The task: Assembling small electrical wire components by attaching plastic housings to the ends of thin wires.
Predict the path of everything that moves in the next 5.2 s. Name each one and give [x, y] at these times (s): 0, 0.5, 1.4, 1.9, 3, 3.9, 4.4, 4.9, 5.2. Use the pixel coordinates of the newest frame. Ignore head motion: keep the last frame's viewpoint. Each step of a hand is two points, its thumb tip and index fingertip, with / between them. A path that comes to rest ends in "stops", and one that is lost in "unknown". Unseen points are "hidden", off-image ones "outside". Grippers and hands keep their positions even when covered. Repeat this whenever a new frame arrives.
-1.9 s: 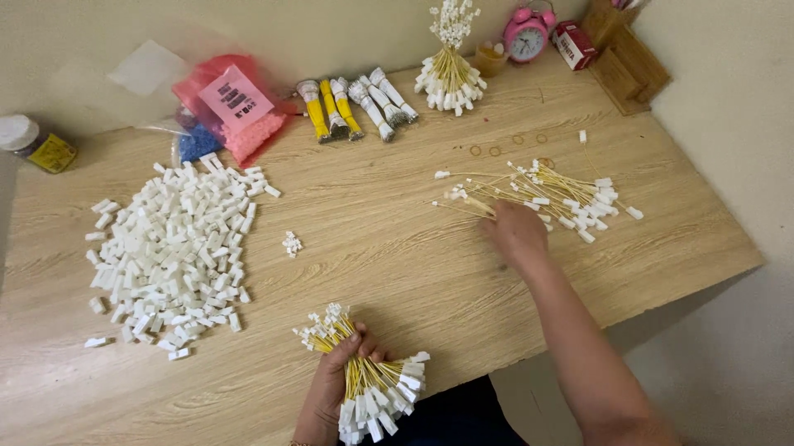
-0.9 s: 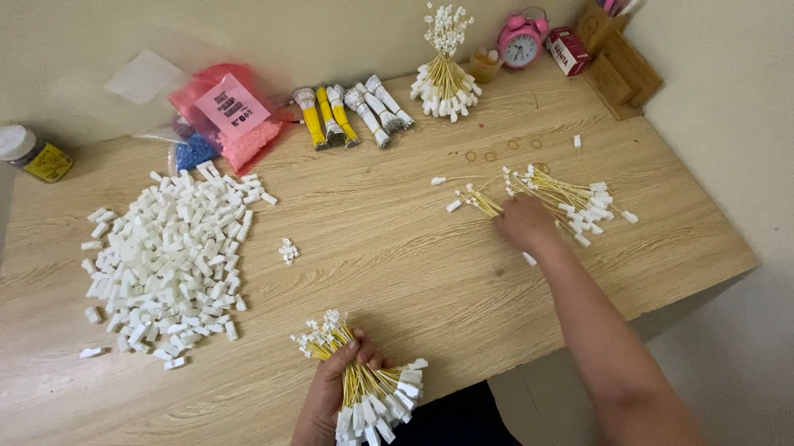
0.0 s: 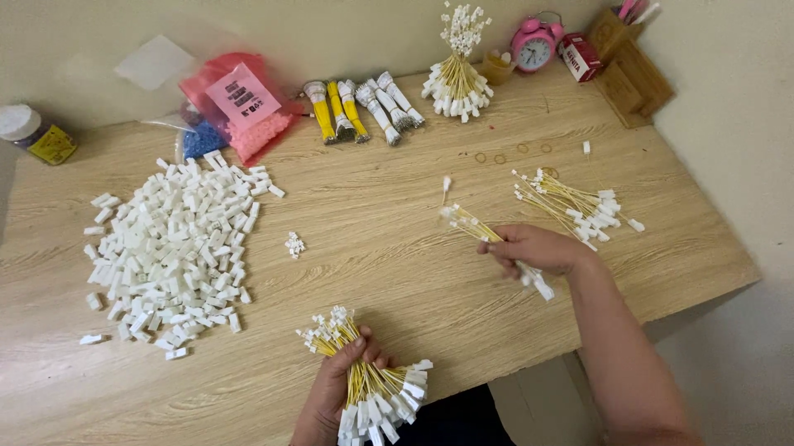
large bundle of yellow wires with white housings: [363, 374] [363, 372] [363, 372] [361, 373] [361, 366] [367, 344] [395, 419] [398, 412] [377, 384]
small bunch of yellow wires with white housings: [495, 243] [485, 211] [406, 209] [414, 211] [429, 228] [373, 306] hidden hidden hidden
left hand: [362, 342]/[369, 333] [364, 341]/[370, 333] [363, 343]/[368, 334] [364, 342]/[369, 335] [365, 329]/[368, 322] [378, 311]/[381, 291] [403, 391]/[422, 375] [416, 394]/[414, 395] [376, 357]/[383, 353]
right hand: [488, 249]/[479, 254] [470, 213]/[486, 224] [396, 210]/[398, 213] [410, 211]/[412, 211] [425, 216]/[417, 218] [369, 331]/[359, 282] [379, 337]/[346, 342] [354, 371]/[339, 352] [479, 229]/[483, 191]

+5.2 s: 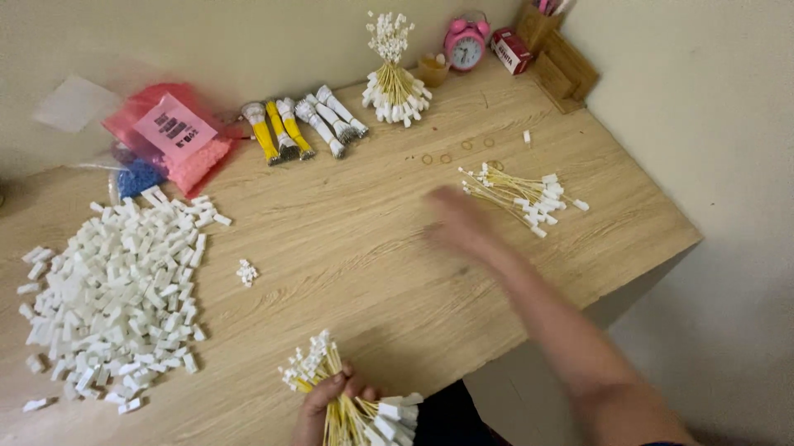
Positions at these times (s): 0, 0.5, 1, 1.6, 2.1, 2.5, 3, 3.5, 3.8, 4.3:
large bundle of yellow wires with white housings: [342, 404] [341, 391] [340, 395] [343, 399] [342, 402] [338, 407] [341, 403] [339, 404] [324, 401] [298, 353]
medium bunch of yellow wires with white housings: [521, 195] [517, 196] [495, 190] [442, 236] [436, 238] [441, 221] [410, 221] [387, 244] [393, 245] [344, 274]
left hand: [339, 377]/[347, 371] [337, 376]/[347, 366] [339, 377]/[348, 368] [341, 377]/[349, 367] [340, 375]/[344, 367] [335, 381]/[341, 371] [340, 379]/[346, 370] [339, 380]/[345, 371] [326, 372]/[332, 361] [329, 324]/[332, 313]
right hand: [430, 232]/[429, 194] [496, 200]/[508, 191] [491, 184]/[496, 189] [433, 221]/[434, 216] [430, 207]/[427, 231] [438, 228]/[409, 225] [401, 212]/[390, 204] [378, 223]/[375, 226] [384, 216]/[380, 222] [346, 300]/[333, 295]

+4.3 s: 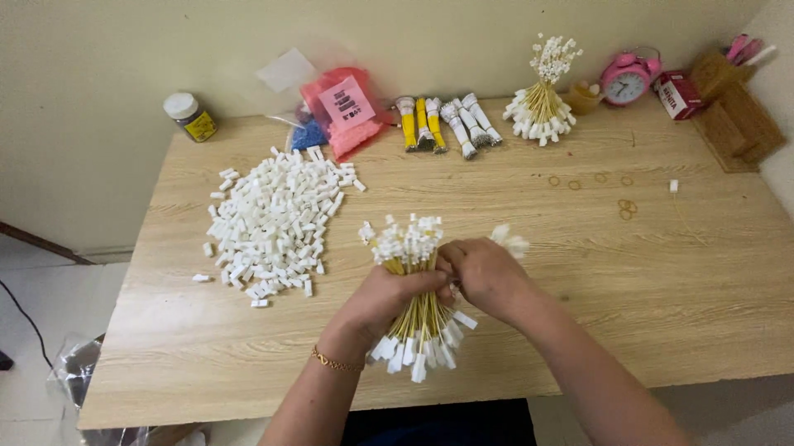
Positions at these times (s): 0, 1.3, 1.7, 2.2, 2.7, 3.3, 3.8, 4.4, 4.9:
large bundle of yellow wires with white housings: [417, 295] [422, 342] [439, 415] [447, 414] [451, 398] [450, 378] [411, 302] [406, 292] [399, 321]
tan rubber band: [553, 181] [553, 181] [553, 181] [553, 181] [553, 181] [553, 181] [549, 179] [437, 249] [414, 284]
left hand: [450, 279]/[452, 273] [447, 317]/[455, 321] [444, 405]/[481, 394] [456, 411]/[490, 396] [449, 372]/[489, 379] [467, 372]/[467, 378] [424, 284]/[418, 306] [421, 268]/[418, 247] [415, 289]/[421, 293]
right hand: [455, 274]/[445, 266] [447, 264]/[451, 217] [417, 344]/[399, 340] [426, 350]/[400, 350] [418, 346]/[393, 332] [433, 294]/[419, 283] [544, 183]/[551, 183] [445, 244]/[451, 257] [433, 268]/[428, 279]

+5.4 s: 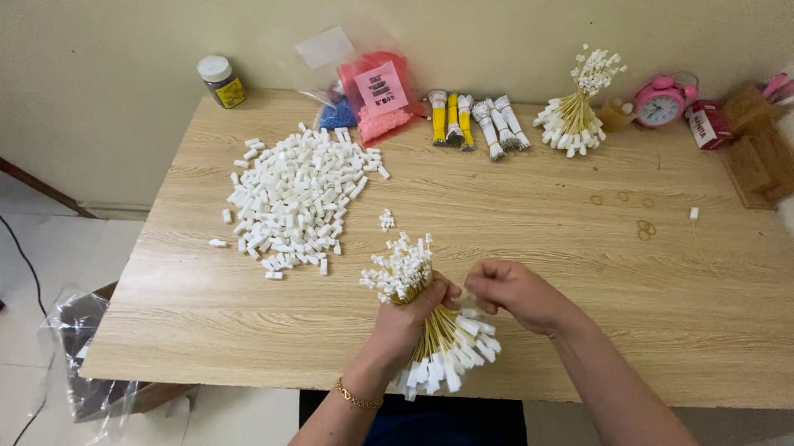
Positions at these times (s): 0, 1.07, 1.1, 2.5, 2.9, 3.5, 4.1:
large bundle of yellow wires with white housings: [427, 316] [402, 287] [402, 288] [475, 276] [445, 284] [436, 293] [444, 268]
tan rubber band: [457, 299] [432, 279] [432, 281] hidden hidden hidden hidden
left hand: [444, 283]/[451, 292] [418, 276]/[424, 269] [418, 276]/[423, 270] [453, 313]/[454, 275] [478, 315]/[465, 254] [463, 284]/[464, 257] [475, 255]/[456, 231]
right hand: [469, 283]/[472, 295] [458, 305]/[438, 279] [455, 308]/[436, 281] [481, 244]/[502, 225] [433, 307]/[477, 224] [415, 282]/[412, 252] [452, 294]/[459, 224]

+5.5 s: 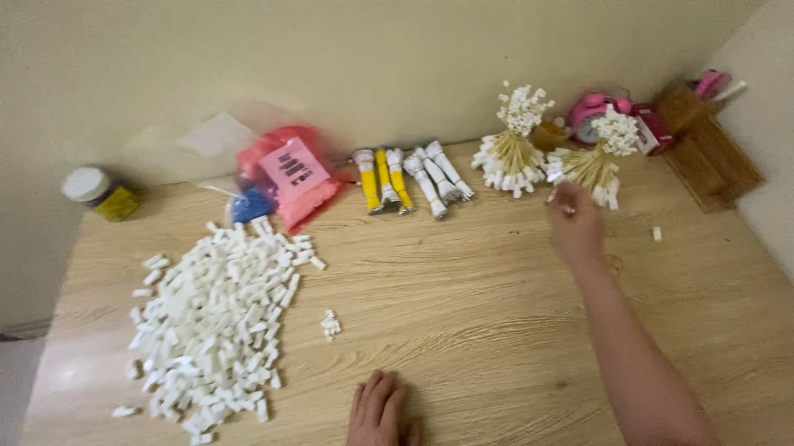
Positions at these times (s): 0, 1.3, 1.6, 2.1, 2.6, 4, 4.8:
paper-wrapped bundle of white wires: [426, 186] [354, 369] [365, 417] outside outside outside [324, 436]
tan rubber band: hidden hidden [349, 418] outside outside outside outside
left hand: [414, 417]/[404, 389] [343, 382]/[357, 378] [363, 433]/[372, 420] outside outside outside/[371, 433] outside
right hand: [550, 203]/[555, 188] outside outside outside outside outside outside

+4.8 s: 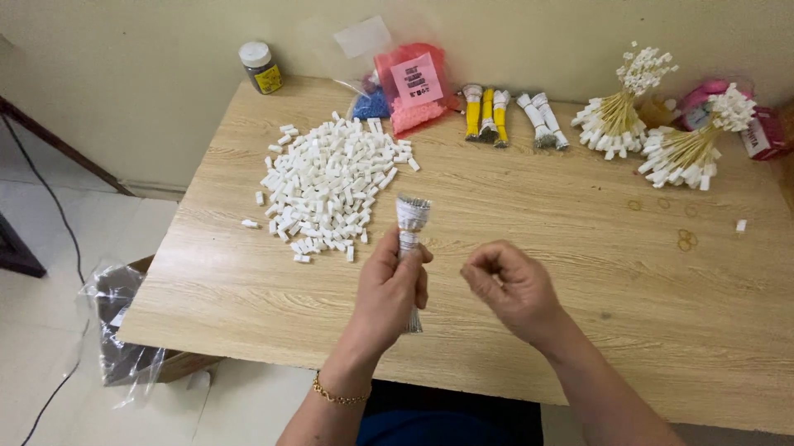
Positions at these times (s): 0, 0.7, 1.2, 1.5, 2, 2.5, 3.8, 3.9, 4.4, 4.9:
paper-wrapped bundle of white wires: [411, 260] [436, 285] [440, 284] [433, 253] [437, 254] [422, 277] [424, 282] [431, 284] [459, 265] [453, 284]
tan rubber band: [409, 232] [443, 252] [455, 253] [453, 258] [465, 251] [454, 252] hidden hidden hidden [669, 258]
left hand: [415, 251]/[426, 250] [440, 277]/[448, 250] [451, 276]/[459, 252] [437, 263]/[427, 222] [431, 262]/[430, 227] [430, 269]/[433, 234] [425, 267]/[437, 266] [429, 269]/[437, 251] [468, 264]/[461, 242] [450, 266]/[456, 276]
right hand: [466, 272]/[468, 270] [452, 253]/[458, 259] [459, 262]/[467, 267] [459, 269]/[461, 266] [473, 255]/[464, 258] [457, 256]/[457, 244] [553, 242]/[551, 239] [609, 232]/[609, 230] [659, 227]/[671, 209] [469, 261]/[463, 259]

